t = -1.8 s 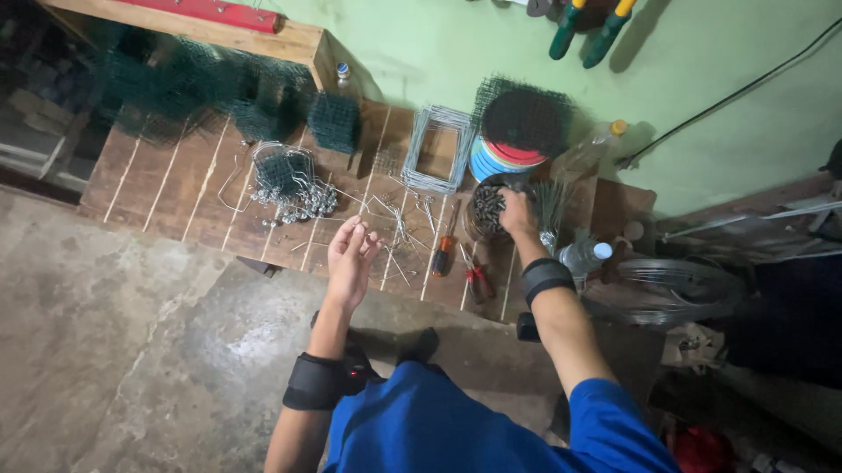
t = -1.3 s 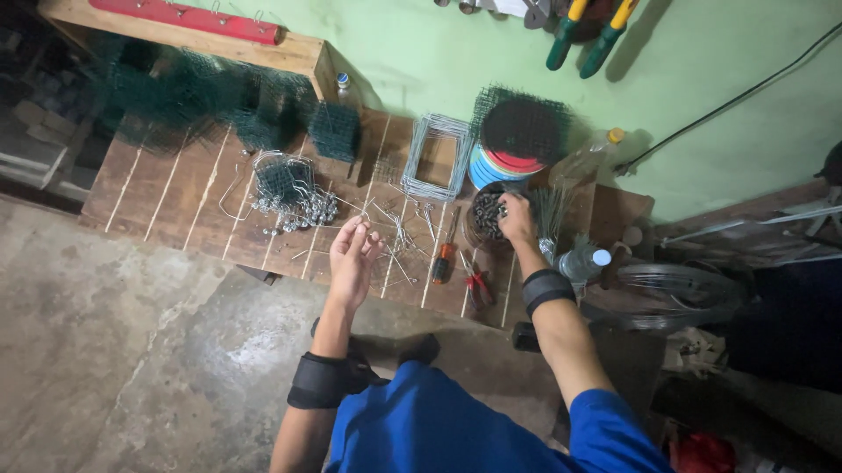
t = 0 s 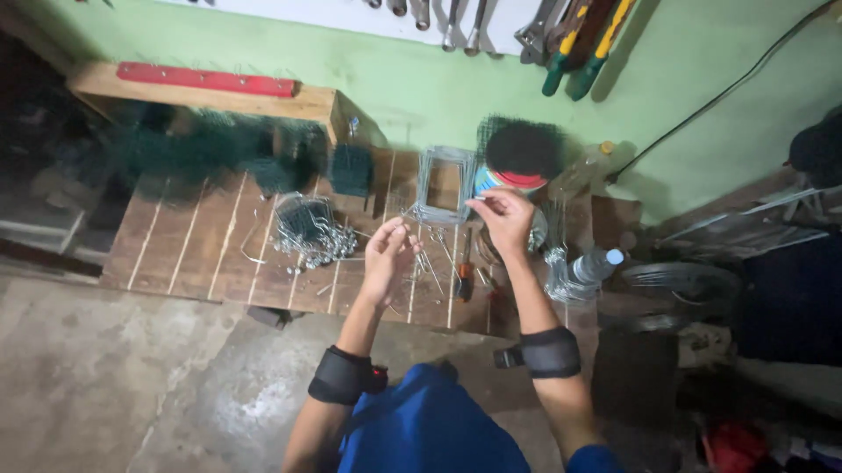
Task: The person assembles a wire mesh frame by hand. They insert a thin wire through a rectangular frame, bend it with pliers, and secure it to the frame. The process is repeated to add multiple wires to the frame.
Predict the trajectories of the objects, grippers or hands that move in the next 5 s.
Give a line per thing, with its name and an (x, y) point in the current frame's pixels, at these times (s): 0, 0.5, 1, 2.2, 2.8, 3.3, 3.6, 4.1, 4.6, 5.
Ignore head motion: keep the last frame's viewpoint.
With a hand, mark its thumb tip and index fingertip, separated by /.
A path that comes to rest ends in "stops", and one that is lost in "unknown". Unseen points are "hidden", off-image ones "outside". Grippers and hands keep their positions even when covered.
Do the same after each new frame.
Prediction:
orange and black screwdriver: (464, 271) (464, 271) hidden hidden (465, 282) (441, 249) (384, 256) (387, 254) (377, 257) (376, 262)
bent wire piece: (416, 234) (391, 254) (361, 275) (346, 283) (322, 288) (334, 290) (331, 294) (337, 297) (331, 304) (329, 308)
small metal spring: (470, 201) (389, 205) (343, 224) hidden hidden hidden (334, 206) (332, 204) (333, 205) (334, 211)
left hand: (401, 229)/(403, 220) (370, 230)/(377, 219) (338, 237)/(340, 209) (325, 211)/(328, 218) (310, 212)/(320, 207) (326, 205)/(325, 220) (329, 200)/(325, 224) (326, 201)/(327, 226) (330, 204)/(330, 229) (330, 207)/(328, 234)
right hand: (473, 202)/(482, 195) (393, 213)/(392, 199) (343, 229)/(344, 201) (395, 248)/(394, 244) (452, 295)/(459, 290) (456, 262)/(461, 237) (414, 275)/(405, 245) (413, 273)/(409, 240) (406, 275)/(401, 234) (399, 279)/(394, 242)

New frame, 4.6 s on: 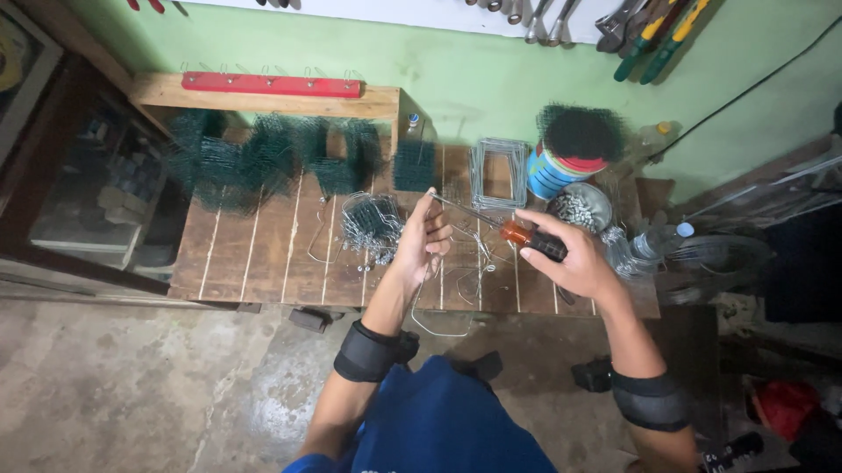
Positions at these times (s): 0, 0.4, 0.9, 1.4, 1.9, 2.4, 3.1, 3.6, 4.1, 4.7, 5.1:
orange and black screwdriver: (513, 233) (515, 237) (515, 241) (516, 244) (515, 235) (510, 243) (517, 244) (511, 252) (505, 243) (504, 230) (496, 218)
bent wire piece: (437, 289) (435, 293) (436, 299) (435, 300) (437, 293) (434, 296) (456, 295) (459, 296) (448, 291) (441, 280) (457, 276)
small metal spring: (433, 193) (435, 198) (433, 202) (437, 204) (448, 203) hidden hidden hidden hidden (445, 194) (443, 195)
left hand: (430, 191)/(429, 216) (430, 195)/(428, 222) (429, 198)/(431, 229) (432, 201)/(431, 229) (437, 206)/(454, 208) (439, 209)/(451, 215) (446, 216)/(458, 229) (447, 215)/(458, 229) (438, 208)/(447, 221) (432, 203)/(447, 198) (432, 206)/(446, 200)
right hand: (528, 251)/(521, 212) (525, 254)/(514, 220) (528, 257)/(516, 224) (526, 258)/(511, 224) (523, 248)/(506, 219) (513, 253)/(498, 228) (521, 252)/(494, 235) (508, 263)/(493, 229) (506, 240)/(489, 215) (504, 244)/(490, 209) (500, 231)/(489, 208)

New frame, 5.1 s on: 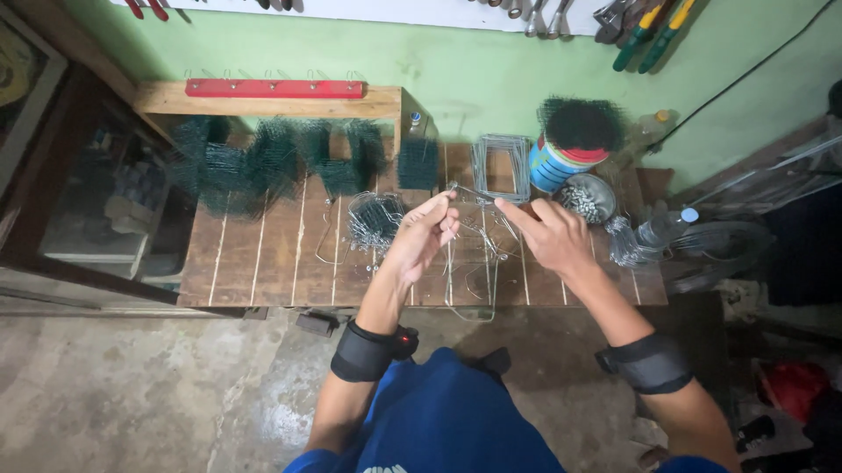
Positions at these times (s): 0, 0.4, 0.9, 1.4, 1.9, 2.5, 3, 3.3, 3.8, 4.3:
orange and black screwdriver: (507, 210) (514, 226) (507, 224) (527, 243) (512, 229) (528, 240) (522, 225) (523, 217) (520, 229) (531, 264)
bent wire piece: (470, 269) (465, 276) (486, 272) (470, 282) (484, 272) (480, 281) (496, 276) (502, 283) (497, 275) (506, 249)
small metal spring: (453, 189) (454, 195) (454, 193) (458, 205) (452, 197) (470, 208) (473, 209) (473, 215) (470, 237) (482, 223)
left hand: (443, 201)/(456, 194) (443, 205)/(457, 202) (446, 203)/(458, 198) (448, 211)/(462, 208) (446, 206)/(458, 200) (462, 214)/(474, 208) (467, 214)/(478, 207) (466, 221)/(476, 210) (479, 246)/(479, 231) (490, 226)/(492, 215)
right hand: (511, 223)/(500, 201) (517, 237)/(494, 207) (500, 238)/(493, 212) (520, 254)/(500, 223) (499, 241)/(493, 212) (511, 252)/(512, 230) (512, 228)/(517, 224) (524, 193)/(532, 205) (515, 228)/(520, 226) (532, 274)/(529, 266)

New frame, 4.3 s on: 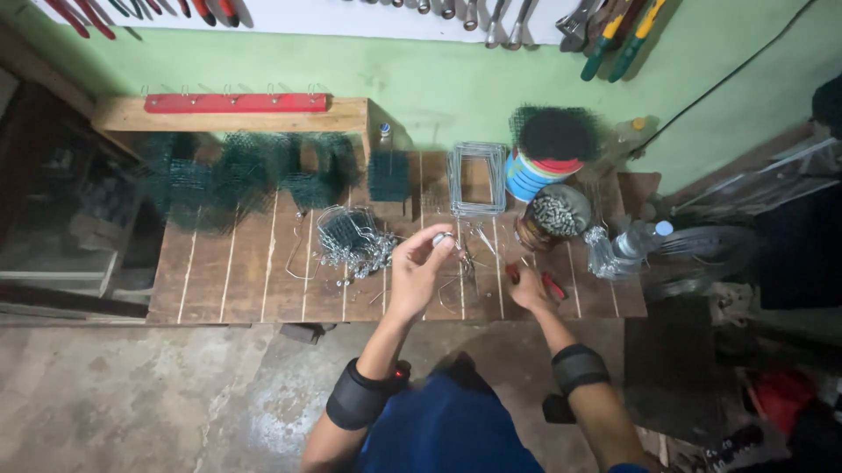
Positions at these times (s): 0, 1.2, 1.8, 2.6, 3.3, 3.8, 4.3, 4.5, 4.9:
red-handled pliers: (550, 282) (539, 281) (480, 244) (438, 263) (440, 272) (498, 277) (531, 282) (536, 288) (539, 275)
bent wire piece: (466, 265) (486, 223) (457, 225) (418, 245) (409, 254) (426, 246) (451, 237) (457, 234) (467, 228)
small metal spring: (441, 238) (465, 222) (448, 230) (414, 245) (402, 249) (414, 240) (437, 234) stops
left hand: (449, 241)/(452, 230) (470, 228)/(464, 215) (450, 236)/(447, 223) (416, 252)/(412, 243) (405, 258)/(399, 242) (419, 249)/(414, 232) (446, 237)/(444, 224) (453, 235)/(448, 222) (462, 231)/(454, 231)
right hand: (513, 278)/(510, 269) (528, 288)/(534, 277) (476, 249)/(473, 214) (435, 263)/(444, 257) (427, 274)/(442, 269) (483, 282)/(492, 283) (524, 291)/(532, 292) (531, 292)/(541, 287) (533, 281)/(556, 263)

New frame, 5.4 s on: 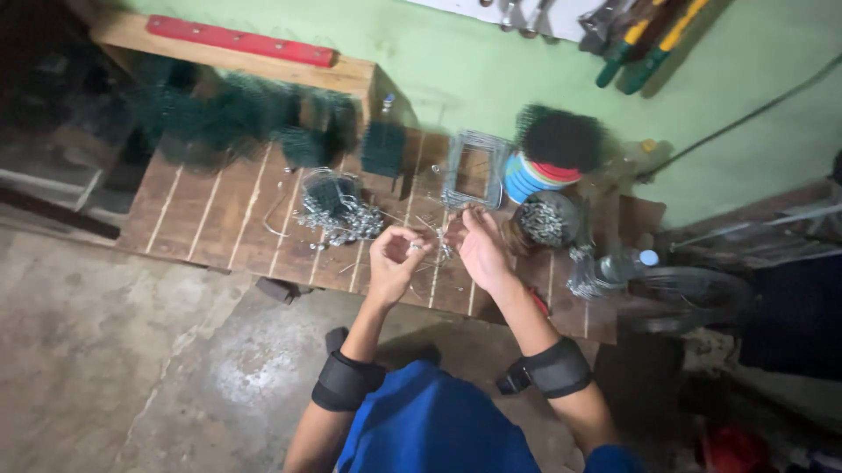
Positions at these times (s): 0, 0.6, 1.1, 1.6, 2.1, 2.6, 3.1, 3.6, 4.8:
bent wire piece: (435, 236) (350, 214) (330, 171) (329, 174) hidden hidden hidden hidden hidden
left hand: (427, 248)/(418, 238) (337, 242)/(327, 216) (341, 220)/(332, 185) (333, 222)/(328, 191) (328, 207)/(323, 181) (332, 207)/(330, 178) (384, 234)/(388, 207) (496, 266)/(497, 247) (598, 283)/(596, 265)
right hand: (471, 212)/(467, 207) (372, 242)/(379, 214) (351, 183)/(347, 174) (341, 212)/(339, 176) (345, 213)/(346, 177) (367, 210)/(380, 187) (445, 223)/(456, 208) (595, 284)/(601, 278) (628, 292)/(624, 280)

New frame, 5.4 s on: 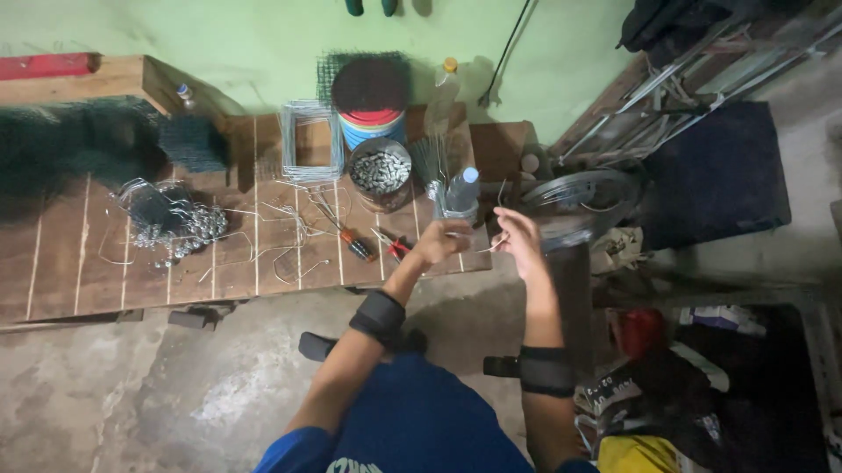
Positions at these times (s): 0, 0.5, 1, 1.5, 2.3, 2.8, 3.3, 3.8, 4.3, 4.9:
bent wire piece: (480, 246) (457, 203) (372, 191) (247, 197) (204, 202) (214, 180) (145, 174) (42, 151) (48, 172) (42, 182)
left hand: (467, 243)/(470, 227) (445, 208)/(441, 171) (353, 200)/(355, 176) (235, 229)/(235, 203) (189, 233)/(190, 205) (204, 201)/(204, 182) (136, 194)/(127, 166) (45, 185)/(37, 158) (40, 204)/(44, 180) (41, 216)/(41, 191)
right hand: (501, 219)/(495, 211) (493, 206)/(488, 186) (405, 200)/(402, 177) (282, 216)/(276, 196) (230, 221)/(223, 203) (253, 189)/(254, 187) (228, 179)/(228, 170) (221, 158)/(221, 103) (226, 158)/(201, 94) (211, 150)/(187, 79)

